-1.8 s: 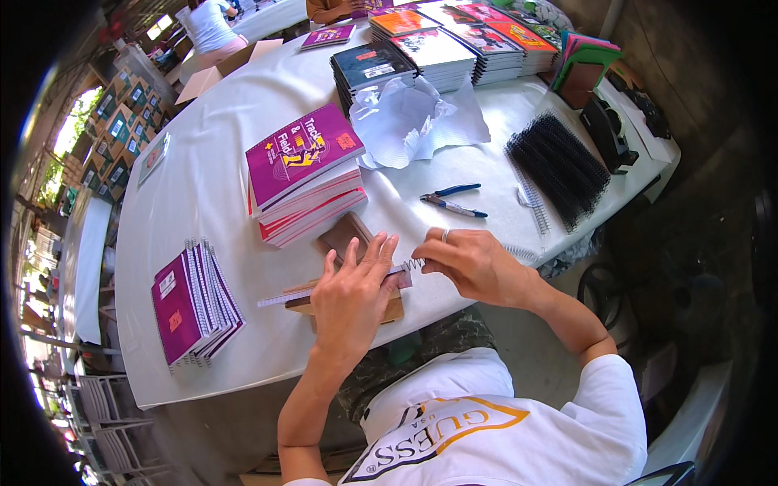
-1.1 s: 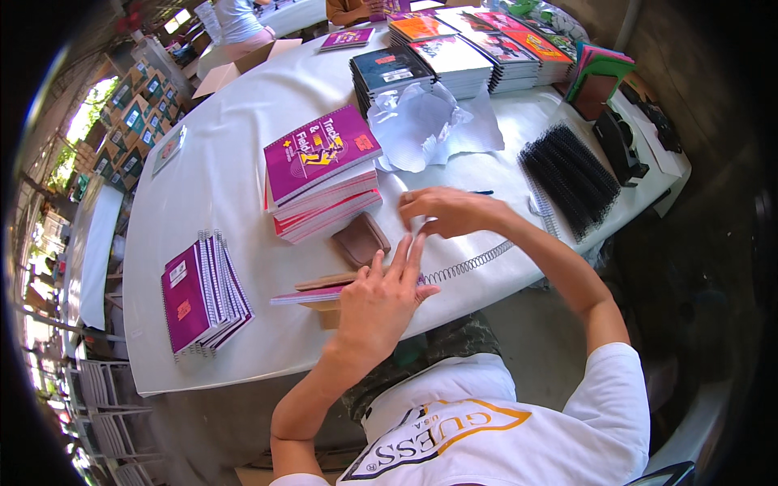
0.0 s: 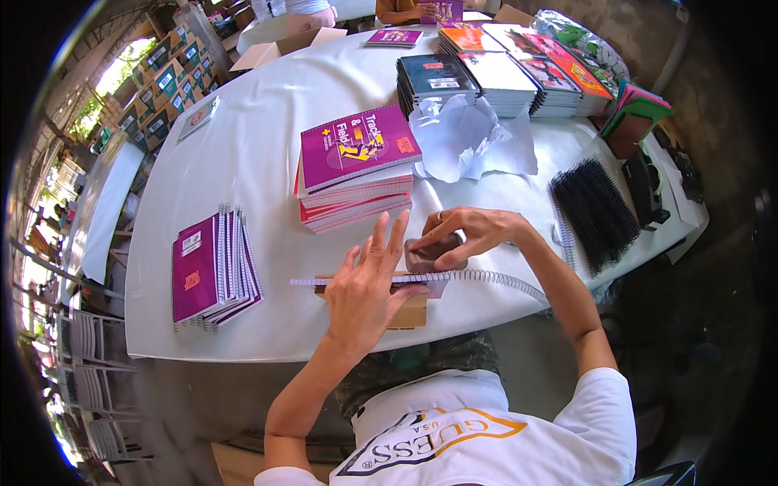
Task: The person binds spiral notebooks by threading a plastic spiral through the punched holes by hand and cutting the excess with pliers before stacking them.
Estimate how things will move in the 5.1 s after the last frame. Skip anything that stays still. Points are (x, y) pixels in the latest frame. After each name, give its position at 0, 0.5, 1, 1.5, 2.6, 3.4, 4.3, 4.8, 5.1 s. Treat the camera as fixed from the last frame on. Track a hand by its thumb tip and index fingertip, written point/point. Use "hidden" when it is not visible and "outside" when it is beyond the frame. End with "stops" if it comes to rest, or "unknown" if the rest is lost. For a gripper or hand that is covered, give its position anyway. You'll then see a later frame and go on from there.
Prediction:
purple Track & Field notebook: (399, 284) (387, 285) (384, 286) (378, 283) (379, 283) (349, 262) (222, 241) (188, 259) (188, 262)
purple Track & Field notebook: (359, 147) (359, 147) (359, 147) (359, 147) (359, 147) (359, 147) (359, 147) (367, 143) (373, 140)
black spiral coil: (477, 276) (462, 270) (431, 272) (416, 271) (388, 274) (397, 266) (202, 211) (211, 247) (211, 255)
blue-handled pliers: (508, 217) (508, 217) (508, 217) (508, 217) (508, 217) (453, 293) (478, 228) (488, 228) (488, 228)
brown leather pad: (433, 253) (417, 253) (402, 252) (388, 247) (352, 242) hidden (377, 240) stops
left hand: (418, 293)/(401, 213) (405, 290)/(381, 215) (384, 290)/(356, 216) (359, 286)/(313, 217) (323, 276)/(309, 236) (385, 308)/(380, 268) (196, 259)/(172, 227) (220, 285)/(198, 253) (267, 237)/(250, 202)
right hand: (451, 274)/(418, 255) (436, 267)/(399, 252) (418, 263)/(383, 254) (385, 266)/(362, 255) (349, 257)/(341, 242) (464, 300)/(450, 275) (482, 233)/(477, 220) (410, 136)/(432, 134) (410, 133)/(432, 130)

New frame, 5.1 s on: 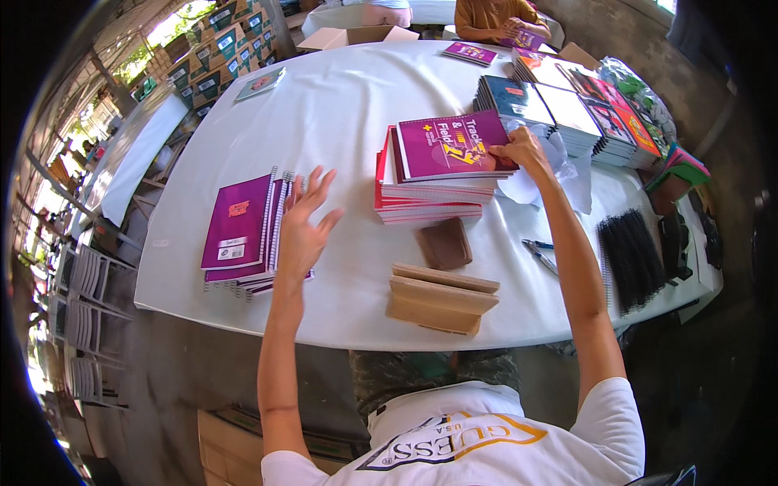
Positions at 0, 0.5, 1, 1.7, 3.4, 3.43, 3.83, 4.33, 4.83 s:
purple Track & Field notebook: (453, 146) (475, 139) (480, 278) (446, 283) (446, 283) (446, 283) (413, 276) (411, 273) (419, 277)
purple Track & Field notebook: hidden hidden (468, 157) (468, 157) (438, 163) stops
black spiral coil: hidden hidden hidden hidden hidden hidden (611, 275) (598, 314) (553, 307)
white sheet of paper: hidden hidden (528, 242) (512, 240) (506, 161) stops
left hand: (342, 214)/(333, 174) (408, 142)/(373, 122) (425, 269)/(443, 218) (363, 273)/(364, 212) (399, 143)/(371, 102) (403, 144)/(379, 100) (495, 295)/(524, 246) (492, 293)/(522, 248) (506, 305)/(520, 261)
right hand: (489, 148)/(508, 150) (523, 160)/(537, 159) (517, 302)/(527, 290) (542, 256)/(556, 247) (595, 236)/(597, 238) (596, 235)/(598, 236) (569, 268)/(568, 250) (536, 296)/(540, 284) (524, 303)/(523, 299)

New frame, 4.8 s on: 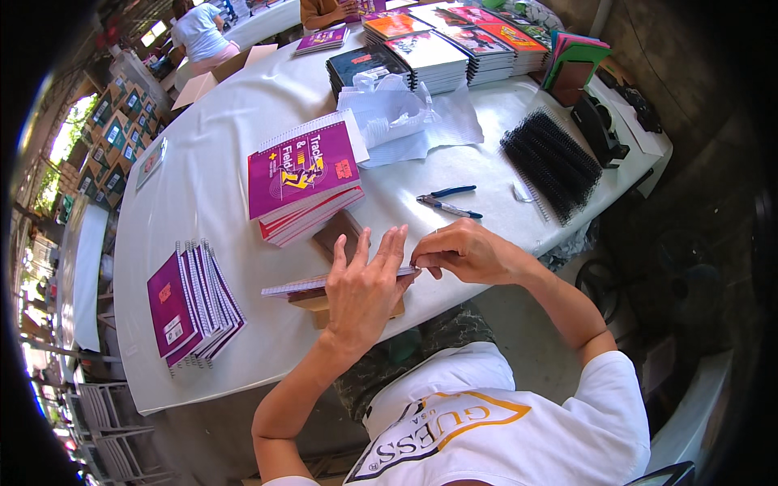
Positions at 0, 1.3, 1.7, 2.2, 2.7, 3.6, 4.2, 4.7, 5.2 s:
purple Track & Field notebook: (316, 287) (328, 289) (308, 284) (369, 275) (364, 274) (349, 282) (354, 274) (357, 273) (350, 272)
black spiral coil: (456, 259) (454, 272) (450, 253) (441, 256) (442, 254) (406, 265) (354, 265) (351, 269) (341, 268)
brown leather pad: (339, 236) (342, 240) (401, 247) (391, 245) (382, 238) (344, 262) (328, 246) (312, 257) (328, 245)
left hand: (411, 275)/(402, 228) (429, 300)/(428, 243) (404, 277)/(365, 198) (393, 277)/(361, 201) (383, 277)/(347, 204) (349, 286)/(299, 218) (311, 284)/(273, 251) (303, 283)/(273, 253) (291, 277)/(287, 242)
right hand: (423, 268)/(420, 265) (364, 252)/(342, 243) (428, 246)/(395, 237) (419, 251)/(387, 242) (412, 247)/(379, 241) (369, 248)/(349, 245) (347, 248)/(329, 250) (328, 262)/(315, 256) (341, 258)/(327, 235)

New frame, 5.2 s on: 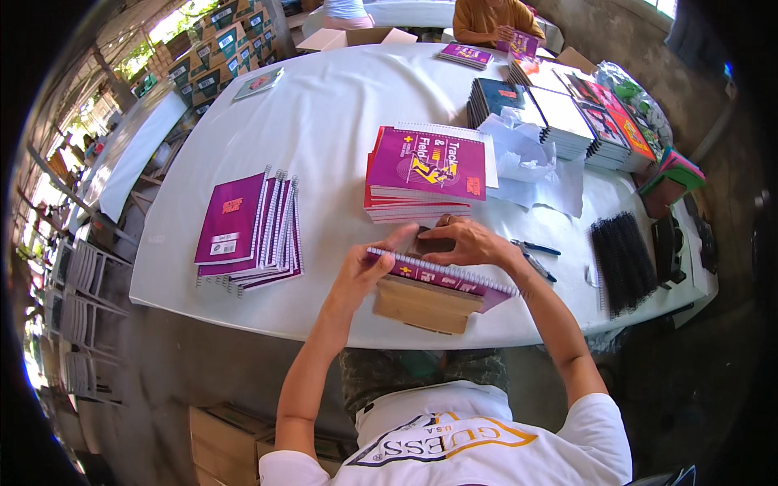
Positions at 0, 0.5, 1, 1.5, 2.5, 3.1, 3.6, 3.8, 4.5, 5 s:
purple Track & Field notebook: (438, 277) (441, 268) (444, 264) (334, 241) (178, 197) (240, 214) stops
purple Track & Field notebook: (428, 164) (428, 164) (428, 164) (428, 164) (428, 164) (443, 166) (455, 147) (447, 197) (427, 272) (433, 274)
black spiral coil: (445, 270) (478, 281) (475, 275) (326, 202) (181, 214) (228, 212) (262, 211) stops
blue-handled pliers: (534, 255) (540, 259) (496, 337) (515, 258) (529, 254) stops
brown leather pad: (432, 244) (437, 243) (442, 242) stops
left hand: (391, 256)/(394, 222) (445, 327)/(460, 284) (454, 310)/(465, 270) (302, 237)/(289, 190) (151, 198)/(159, 171) (256, 179)/(251, 144) (389, 160)/(349, 124) (386, 186)/(387, 167) (373, 299)/(336, 233) (350, 287)/(286, 219)
right hand: (429, 261)/(422, 234) (537, 272)/(539, 250) (478, 352)/(477, 322) (519, 274)/(514, 259) (215, 221)/(205, 210) (477, 170)/(506, 173) (497, 151)/(506, 147) (514, 214)/(519, 215) (473, 304)/(488, 256) (592, 229)/(595, 229)

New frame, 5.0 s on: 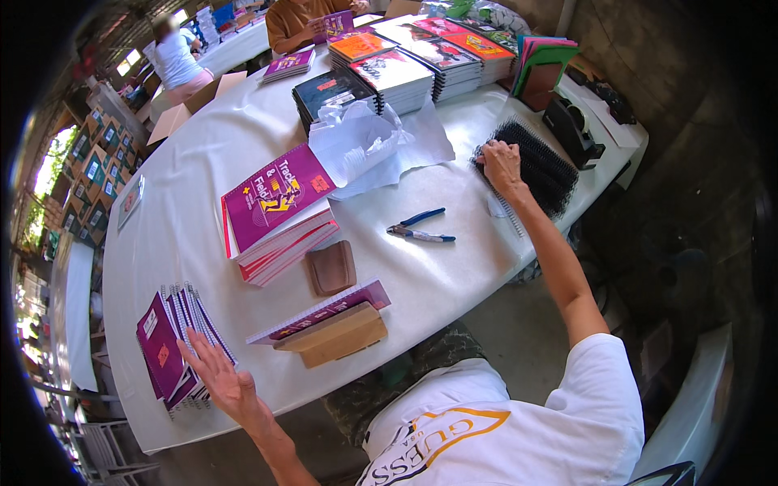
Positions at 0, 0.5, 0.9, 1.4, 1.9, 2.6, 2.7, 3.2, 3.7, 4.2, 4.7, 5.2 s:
purple Track & Field notebook: (321, 313) (287, 327) (291, 329) (292, 331) (291, 330) (304, 327) (305, 327) (290, 331) (342, 308) (332, 314) (330, 311) (325, 312)
black spiral coil: hidden (426, 247) (468, 247) (460, 252) (459, 261) (426, 281) (426, 281) (417, 264) (405, 273) (386, 281) (381, 274) (346, 290)
brown leather pad: (331, 267) (331, 267) (331, 267) (331, 267) (331, 267) (331, 267) (330, 267) (372, 268) (362, 272) (346, 279) (342, 271) (315, 282)
left hand: (249, 373)/(182, 338) (371, 289)/(354, 243) (378, 300)/(370, 259) (372, 298)/(365, 259) (369, 296)/(365, 256) (400, 303)/(375, 250) (406, 310)/(387, 252) (382, 301)/(325, 238) (364, 305)/(315, 244) (350, 310)/(295, 253) (338, 314)/(280, 260) (313, 319)/(243, 275)
right hand: (482, 158)/(485, 157) (399, 261)/(388, 251) (397, 289)/(382, 284) (405, 284)/(388, 277) (402, 289)/(391, 275) (363, 261)/(348, 254) (348, 269)/(331, 259) (395, 273)/(364, 271) (386, 268)/(355, 268) (373, 270)/(344, 268) (353, 279)/(329, 281) (321, 279)/(303, 287)

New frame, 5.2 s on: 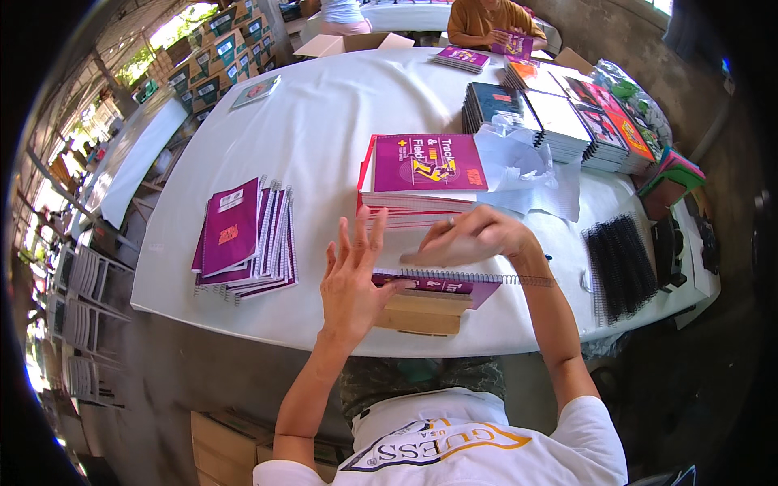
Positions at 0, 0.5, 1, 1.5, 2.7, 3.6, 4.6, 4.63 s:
purple Track & Field notebook: (430, 284) (424, 288) (424, 282) (368, 240) (305, 221) (226, 225) stops
purple Track & Field notebook: (428, 163) (428, 163) (428, 163) (428, 163) (428, 163) (441, 164) (423, 284) (423, 287)
black spiral coil: (462, 276) (440, 282) (431, 276) (378, 233) (290, 198) (252, 223) stops
blue-handled pliers: (546, 258) (546, 258) (546, 258) (524, 261) (519, 260) (527, 265) stops
brown leather pad: (445, 254) (412, 263) (403, 255) (422, 254) stops
left hand: (409, 285)/(383, 211) (383, 278)/(349, 232) (379, 275)/(348, 231) (333, 312)/(323, 233) (272, 243)/(253, 198) (366, 189)/(325, 149) (386, 304)/(351, 232) (392, 305)/(352, 232)
right hand: (452, 255)/(424, 253) (420, 265)/(408, 257) (406, 260)/(397, 250) (517, 274)/(524, 248) (521, 272)/(522, 257) (495, 187)/(508, 185) (449, 320)/(478, 270) (442, 320)/(473, 269)

